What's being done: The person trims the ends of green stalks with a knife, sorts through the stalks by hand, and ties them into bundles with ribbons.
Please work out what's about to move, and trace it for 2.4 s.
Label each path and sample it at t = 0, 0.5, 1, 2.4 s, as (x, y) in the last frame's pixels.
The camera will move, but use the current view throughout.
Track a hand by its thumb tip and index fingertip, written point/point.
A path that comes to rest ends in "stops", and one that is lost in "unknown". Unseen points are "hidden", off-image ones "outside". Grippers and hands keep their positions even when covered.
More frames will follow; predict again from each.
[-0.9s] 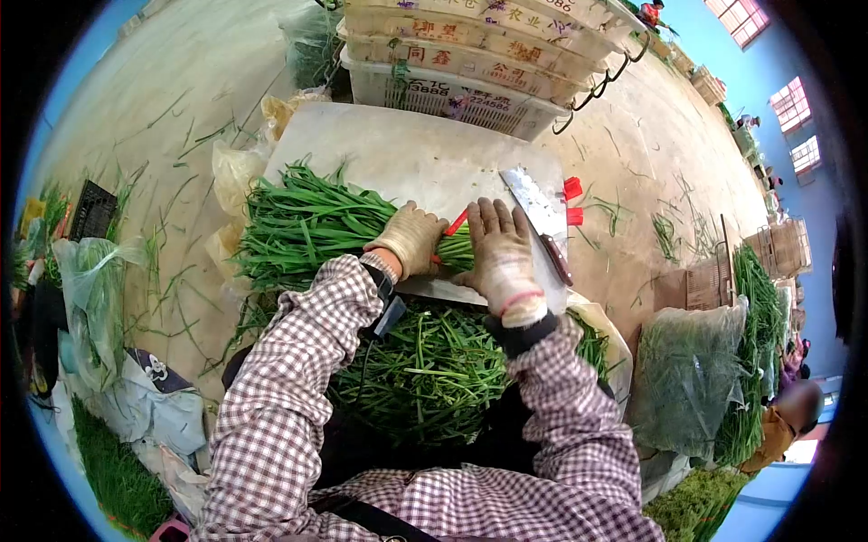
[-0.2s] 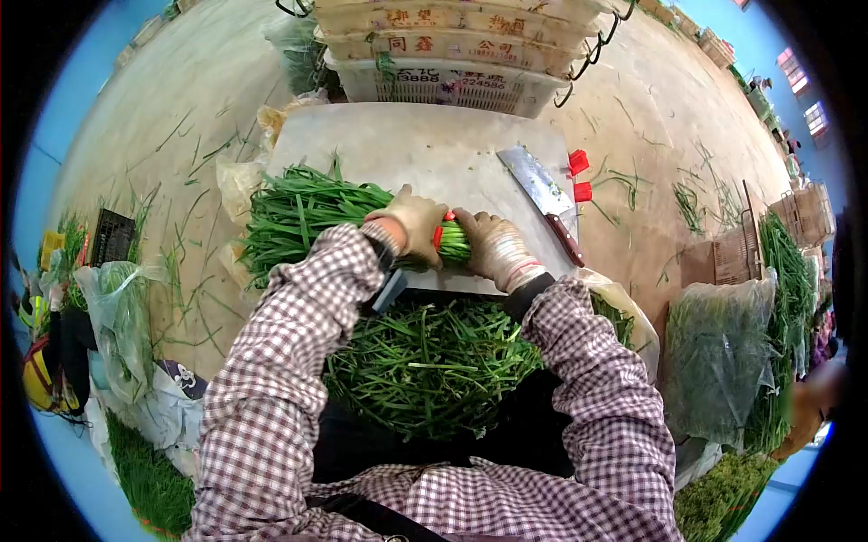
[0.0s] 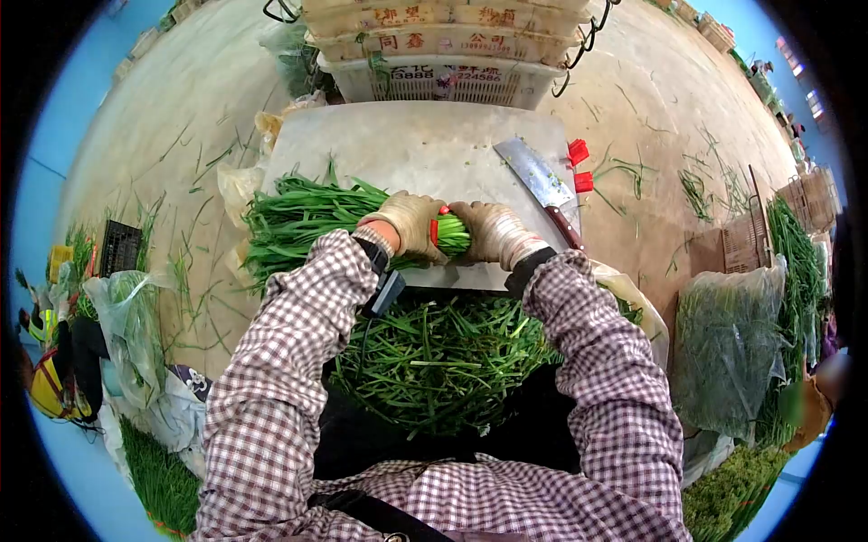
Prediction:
bunch of green stalks: (347, 220) (335, 235) (334, 237) (329, 232)
left hand: (440, 263)/(434, 215) (423, 251)/(432, 214) (429, 266)/(426, 223) (435, 264)/(426, 228)
right hand: (460, 264)/(456, 209) (445, 222)/(444, 198) (440, 219)/(440, 206) (421, 219)/(423, 215)

